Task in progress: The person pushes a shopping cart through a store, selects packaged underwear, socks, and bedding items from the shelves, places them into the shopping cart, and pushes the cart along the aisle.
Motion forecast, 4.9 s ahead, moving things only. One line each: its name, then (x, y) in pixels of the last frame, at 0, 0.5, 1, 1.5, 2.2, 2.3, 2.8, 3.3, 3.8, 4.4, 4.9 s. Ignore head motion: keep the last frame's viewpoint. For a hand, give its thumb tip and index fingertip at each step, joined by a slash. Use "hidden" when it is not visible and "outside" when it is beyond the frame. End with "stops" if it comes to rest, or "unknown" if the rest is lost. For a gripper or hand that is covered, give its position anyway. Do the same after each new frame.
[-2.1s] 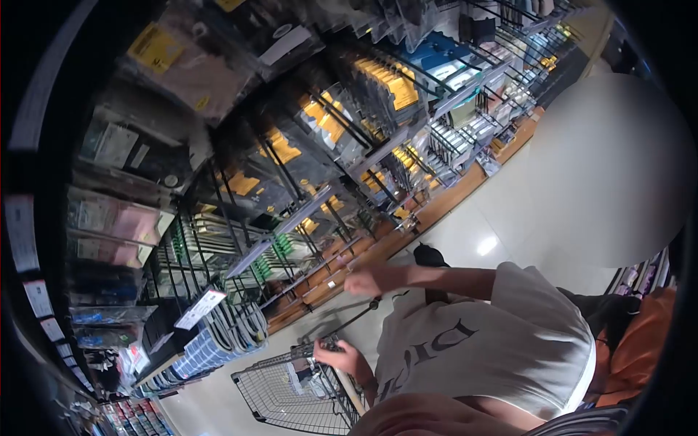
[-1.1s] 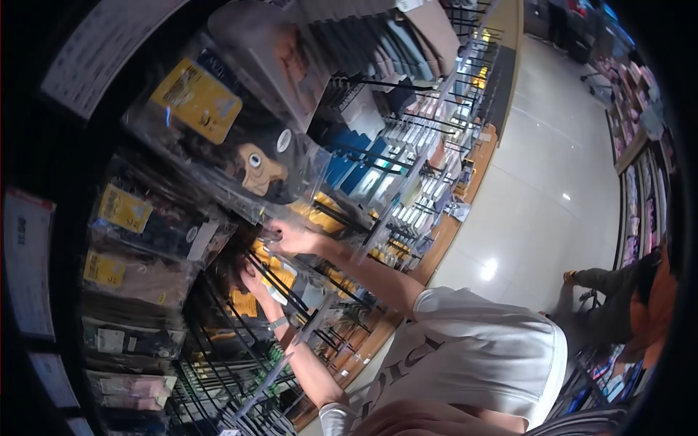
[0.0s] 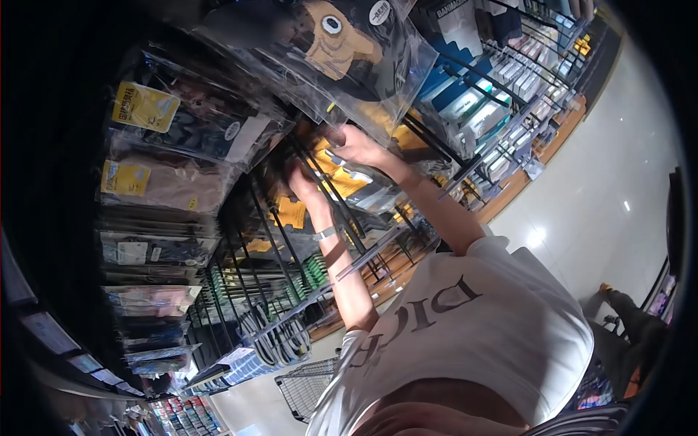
bunch of yellow-label sock packs: (340, 177) (344, 177) (362, 190) (448, 213) (419, 358) (407, 366) (365, 411) (335, 408) (295, 408) (289, 409) (288, 431)
left hand: (300, 163)/(305, 157) (298, 161)/(293, 147) (327, 212)/(313, 195) (399, 239)/(370, 225) (409, 340)/(435, 320) (399, 351)/(420, 333) (362, 403)/(370, 386) (335, 405)/(337, 392) (312, 403)/(312, 395) (308, 414)/(311, 404) (308, 422)/(310, 419)
right hand: (323, 153)/(317, 137) (333, 139)/(325, 135) (376, 197)/(385, 179) (466, 218)/(479, 205) (430, 305)/(428, 290) (418, 320)/(419, 304) (384, 364)/(381, 361) (351, 354)/(347, 352) (300, 381)/(299, 376) (296, 373)/(294, 370) (300, 418)/(292, 409)

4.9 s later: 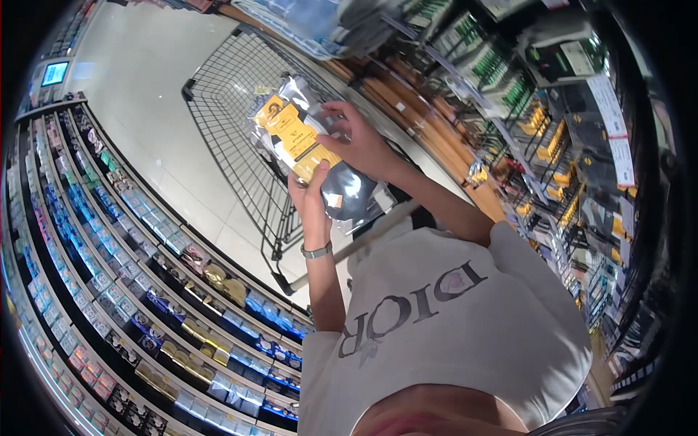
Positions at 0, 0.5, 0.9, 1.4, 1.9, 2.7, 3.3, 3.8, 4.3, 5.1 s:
wire shopping cart: (260, 153) (260, 153) (260, 153) (243, 106) (211, 94) (223, 66) stops
bunch of yellow-label sock packs: (313, 156) (254, 123) (267, 88) (267, 88) (267, 88) (267, 88) (267, 88) (267, 88) hidden hidden
left hand: (321, 162)/(311, 153) (260, 140)/(260, 142) (293, 231)/(297, 227) (276, 203)/(277, 217) (225, 162)/(229, 174) (316, 122)/(314, 114) (605, 54)/(598, 37) (579, 27)/(578, 26) (582, 31)/(576, 24) (576, 50)/(571, 29)
right hand: (322, 141)/(325, 109) (275, 110)/(273, 91) (370, 185)/(371, 184) (333, 156)/(341, 157) (274, 115)/(282, 114) (543, 129)/(543, 121) (592, 79)/(612, 94) (611, 111)/(617, 109) (584, 70)/(596, 69) (589, 71)/(584, 61)

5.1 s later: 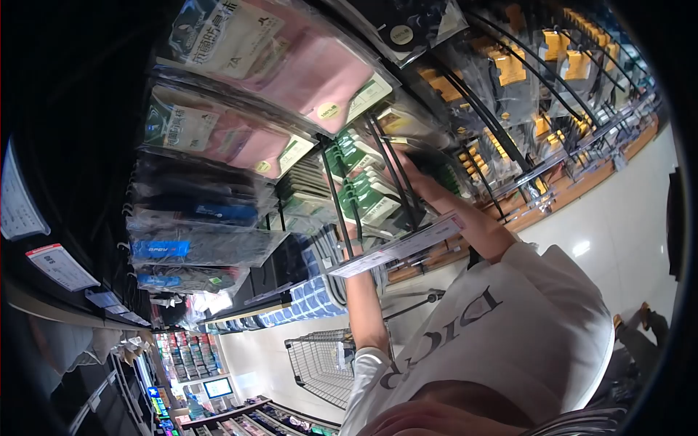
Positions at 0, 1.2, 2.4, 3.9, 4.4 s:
bunch of green-label sock packs: hidden (344, 155) (350, 156) (354, 153) (359, 171)
left hand: (351, 181)/(333, 171) (344, 170)/(317, 153) (353, 168)/(334, 155) (341, 169)/(344, 163) (367, 182)/(357, 172)
right hand: (369, 163)/(367, 150) (355, 157)/(351, 156) (371, 167)/(361, 164) (388, 168)/(380, 162) (389, 176)/(389, 164)

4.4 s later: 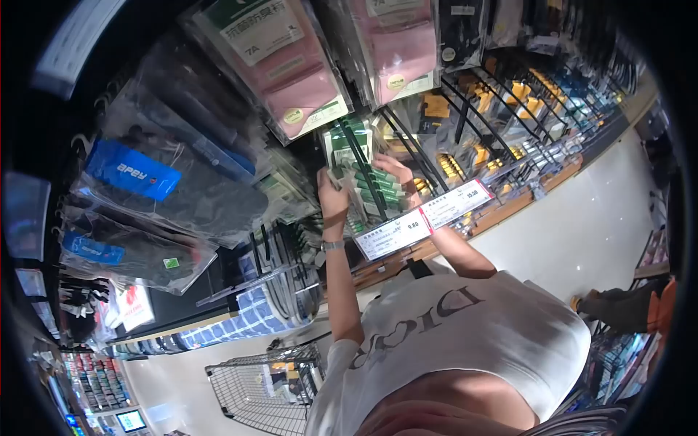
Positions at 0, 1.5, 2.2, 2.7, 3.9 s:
bunch of green-label sock packs: (340, 163) (323, 175) (334, 178) (332, 178) (333, 186)
left hand: (348, 175)/(338, 165) (323, 159)/(317, 146) (329, 164)/(319, 154) (330, 170)/(322, 161) (335, 172)/(330, 168)
right hand: (374, 171)/(372, 161) (364, 129)/(381, 110) (384, 137)/(379, 134) (460, 208)/(465, 182) (459, 216)/(460, 205)

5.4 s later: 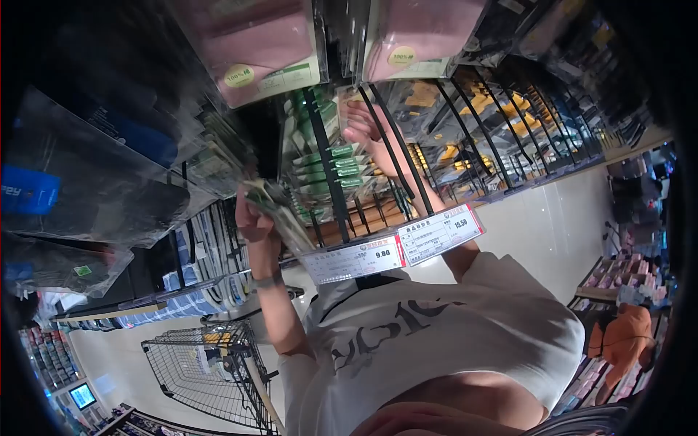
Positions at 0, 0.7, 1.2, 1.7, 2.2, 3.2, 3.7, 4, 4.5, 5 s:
bunch of green-label sock packs: (278, 216) (304, 175) (299, 192) (308, 284) (340, 303) (274, 399) (249, 397) (224, 394) (196, 397) (196, 397)
left hand: (266, 212)/(246, 171) (297, 169)/(284, 134) (287, 185)/(277, 153) (317, 280)/(299, 276) (292, 315)/(297, 297) (267, 421)/(267, 409) (244, 419)/(241, 408) (224, 402)/(219, 398) (222, 406)/(226, 404) (258, 414)/(256, 408)
right hand: (344, 133)/(350, 106) (325, 132)/(333, 116) (350, 160)/(351, 153) (464, 213)/(463, 199) (314, 283)/(306, 272) (259, 381)/(257, 385) (240, 381)/(241, 382) (218, 391)/(215, 384) (187, 381)/(183, 378) (228, 398)/(230, 394)

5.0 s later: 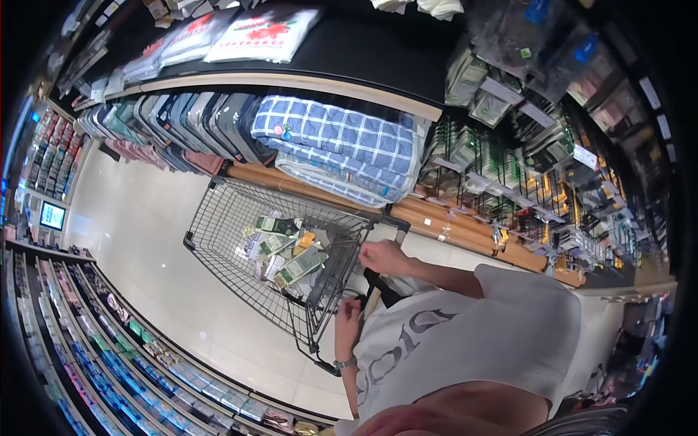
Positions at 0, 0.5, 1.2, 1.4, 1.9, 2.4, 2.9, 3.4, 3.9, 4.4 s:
wire shopping cart: (281, 253) (264, 254) (208, 232) (194, 229) (160, 214) (140, 209) (126, 205) (117, 196) (112, 191) (108, 186)
left hand: (357, 304)/(355, 299) (353, 295)/(343, 287) (261, 251)/(255, 252) (235, 241)/(230, 240) (178, 221)/(176, 222) (148, 214)/(148, 215) (128, 202)/(129, 203) (117, 192)/(117, 192) (111, 187)/(110, 188) (107, 182)/(106, 183)
right hand: (361, 257)/(365, 255) (329, 265)/(337, 264) (250, 224)/(239, 222) (227, 217)/(217, 216) (176, 203)/(170, 201) (147, 198)/(142, 195) (130, 190)/(128, 187) (118, 181)/(116, 179) (111, 176)/(109, 174) (102, 166)/(101, 168)

